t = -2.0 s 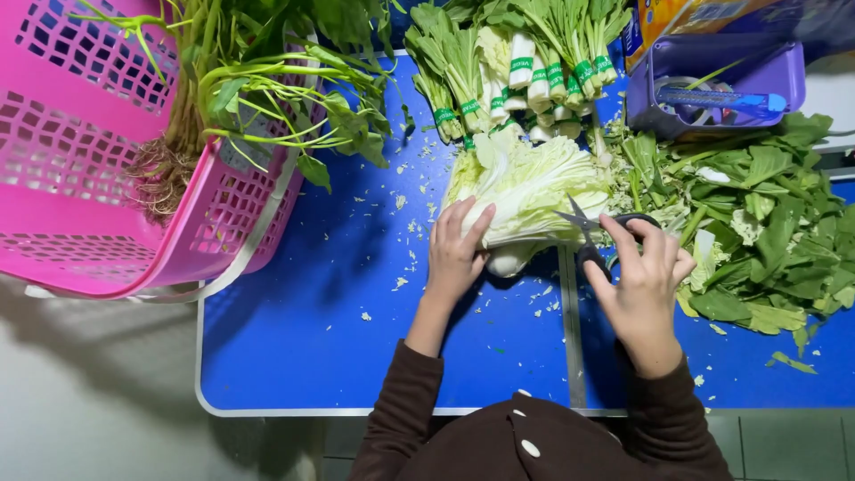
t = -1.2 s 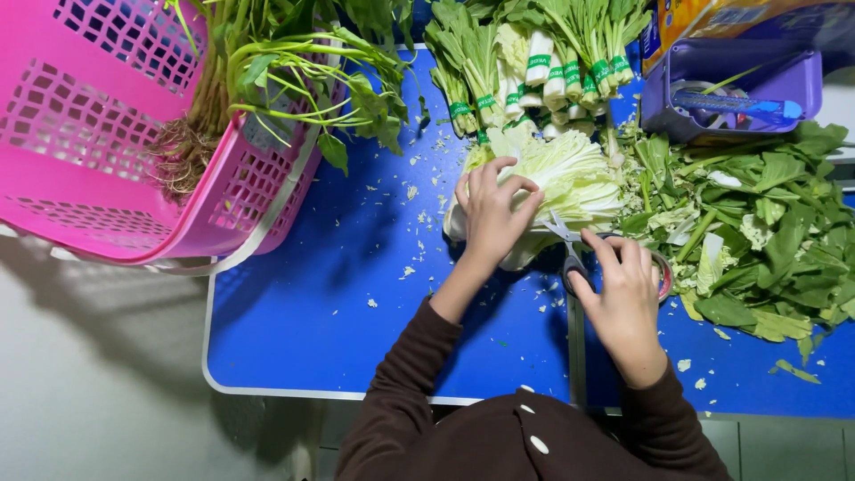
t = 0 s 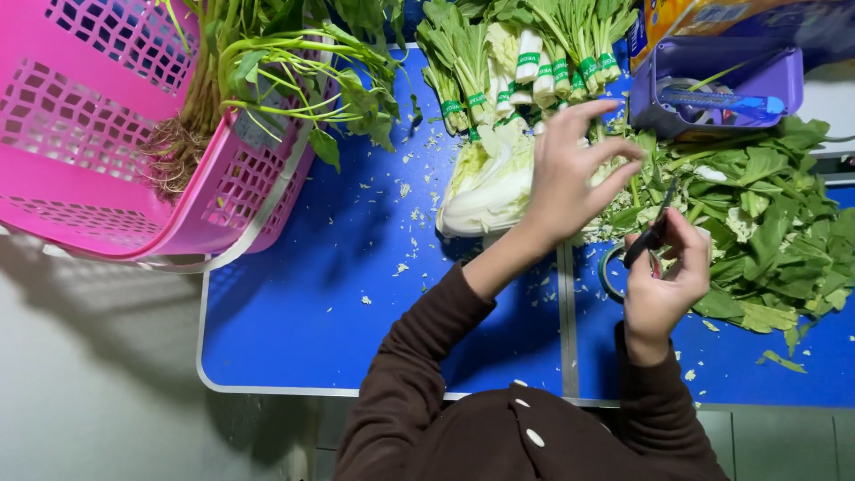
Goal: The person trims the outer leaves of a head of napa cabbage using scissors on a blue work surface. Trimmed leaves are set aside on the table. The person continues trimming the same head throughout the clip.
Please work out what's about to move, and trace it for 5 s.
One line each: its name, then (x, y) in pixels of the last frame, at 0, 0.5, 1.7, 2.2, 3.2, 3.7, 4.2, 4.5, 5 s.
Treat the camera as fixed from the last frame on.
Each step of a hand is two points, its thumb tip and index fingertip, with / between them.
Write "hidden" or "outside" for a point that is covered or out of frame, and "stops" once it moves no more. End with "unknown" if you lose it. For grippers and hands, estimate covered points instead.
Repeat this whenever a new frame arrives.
pale green napa cabbage head: (514, 190) (538, 186) stops
black-handled scissors: (655, 227) (622, 235) (599, 231) (597, 230) (610, 211) (608, 210) (611, 195) (614, 189) (621, 181)
left hand: (639, 165)/(639, 159) (544, 182)/(534, 154) (472, 223)/(462, 203) stops
right hand: (635, 231)/(670, 210) (599, 248)/(632, 219) (579, 243)/(602, 219) (575, 242)/(602, 215) (597, 223)/(609, 200) (593, 225)/(607, 197) (601, 212)/(613, 174) (615, 214)/(617, 172) (628, 209)/(627, 166)

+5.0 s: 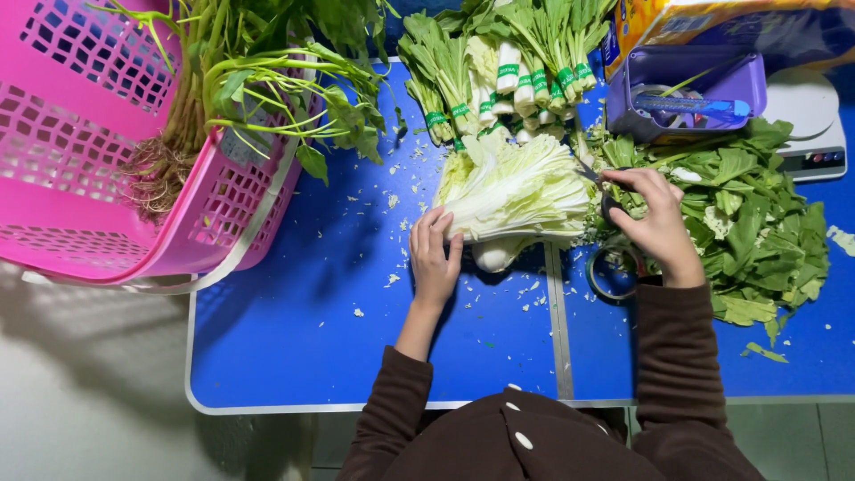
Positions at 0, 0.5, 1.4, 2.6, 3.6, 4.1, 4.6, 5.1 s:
pale green napa cabbage head: (517, 194) (517, 194) (519, 193) (520, 193) (518, 193) (510, 193) (508, 183) (518, 163)
black-handled scissors: (603, 187) (599, 180) (589, 257) (593, 248) (589, 241) (582, 240) (599, 239) (596, 237)
left hand: (461, 234)/(451, 216) (461, 234)/(451, 216) (463, 235)/(453, 216) (464, 234)/(454, 216) (463, 235)/(453, 216) (491, 250)/(467, 193) (463, 239)/(467, 180) (473, 224)/(477, 169)
right hand: (610, 214)/(607, 173) (609, 210)/(603, 168) (570, 283)/(591, 247) (577, 269)/(596, 239) (577, 256)/(590, 231) (581, 251)/(577, 234) (598, 250)/(587, 225) (582, 249)/(590, 227)

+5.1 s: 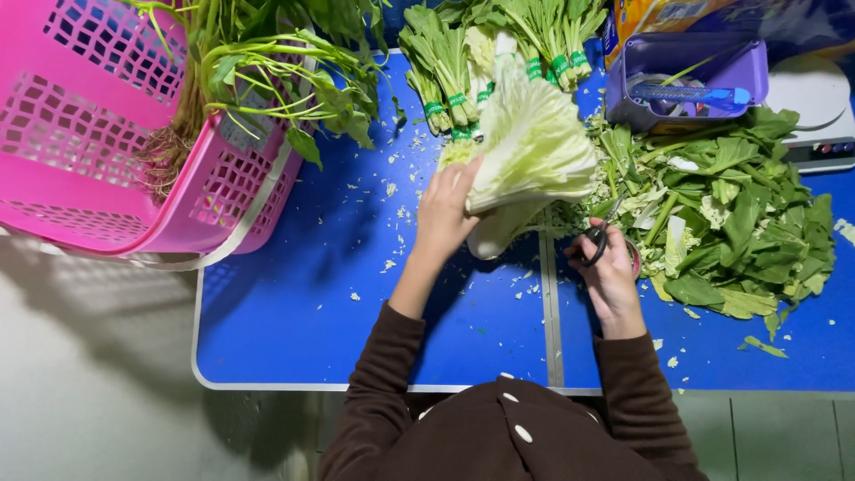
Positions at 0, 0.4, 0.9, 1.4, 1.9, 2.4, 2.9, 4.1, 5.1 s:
pale green napa cabbage head: (521, 154) (518, 169) (514, 164) (497, 182) (488, 182) stops
black-handled scissors: (600, 230) (600, 231) (596, 232) (584, 229) (547, 234) (550, 223) (548, 224) (548, 207) (567, 208)
left hand: (476, 215)/(479, 159) (483, 229)/(479, 160) (474, 224)/(478, 159) (446, 218)/(462, 170) (427, 221)/(442, 168) (431, 223)/(446, 183) stops
right hand: (585, 241)/(594, 220) (582, 242)/(592, 221) (576, 244)/(603, 205) (569, 246)/(588, 216) (537, 244)/(553, 224) (540, 231)/(550, 217) (540, 233)/(550, 223) (543, 212)/(545, 204) (579, 207)/(555, 205)

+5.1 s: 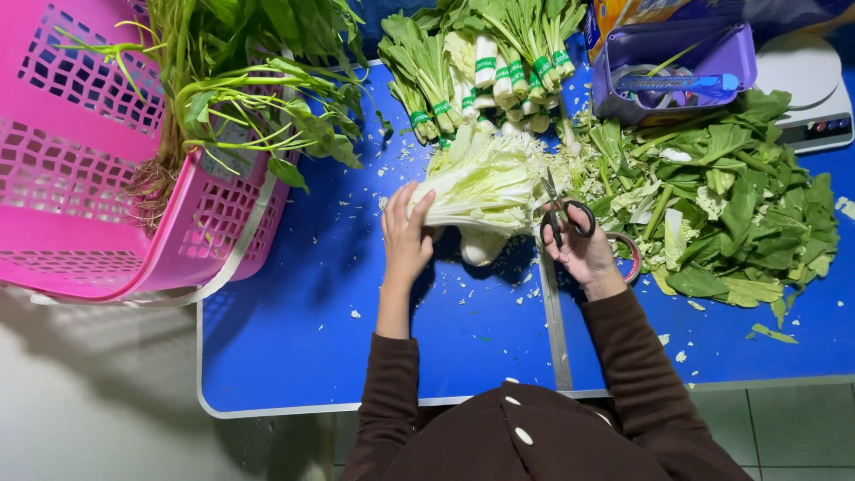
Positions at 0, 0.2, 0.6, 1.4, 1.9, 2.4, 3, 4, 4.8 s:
black-handled scissors: (558, 207) (540, 203) (556, 209) (542, 236) (541, 236) (534, 233) (545, 230) (535, 216) (548, 234)
right hand: (570, 206)/(546, 205) (549, 200)/(536, 201) (567, 210)/(545, 204) (533, 246)/(539, 232) (532, 244)/(538, 234) (525, 244)/(534, 232) (538, 236)/(539, 227) (530, 227)/(534, 216) (539, 242)/(540, 231)

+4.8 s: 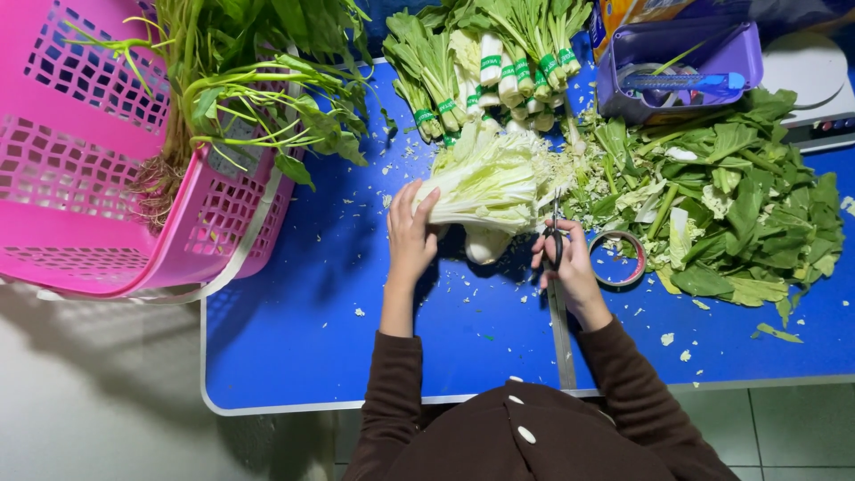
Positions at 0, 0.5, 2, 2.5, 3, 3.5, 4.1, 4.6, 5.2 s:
black-handled scissors: (554, 230) (545, 250) (536, 230) (544, 210) (545, 180) (548, 161) (550, 176) (553, 180) (550, 194)
right hand: (545, 238)/(546, 226) (542, 254)/(535, 248) (518, 252)/(543, 226) (533, 223)/(547, 200) (541, 205)/(549, 171) (540, 188)/(543, 151) (536, 213)/(546, 176) (541, 209)/(549, 175) (550, 211)/(556, 180)

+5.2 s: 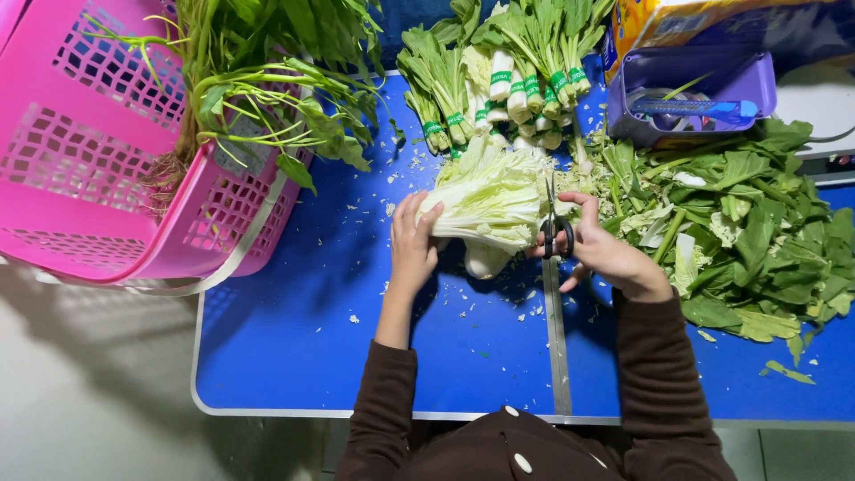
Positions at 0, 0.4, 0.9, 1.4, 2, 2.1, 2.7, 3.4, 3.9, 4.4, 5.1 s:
black-handled scissors: (552, 216) (554, 213) (554, 198) (559, 192) (565, 199) (570, 202) (563, 214) (574, 191) (564, 200) (589, 228) (584, 242)
left hand: (428, 242)/(443, 205) (429, 241)/(444, 205) (430, 242)/(445, 205) (431, 242)/(446, 205) (432, 242)/(447, 206) (432, 242)/(446, 205) (434, 242)/(448, 205) (437, 244)/(451, 207) (437, 243)/(451, 207) (438, 244)/(448, 204) (453, 322)/(443, 326)
right hand: (550, 232)/(559, 202) (557, 206)/(554, 196) (555, 188)/(550, 181) (563, 186)/(554, 180) (555, 199)/(555, 181) (552, 214)/(559, 187) (570, 213)/(567, 203) (576, 183)/(568, 189) (575, 191)/(553, 195) (596, 229)/(576, 212) (585, 243)/(595, 224)

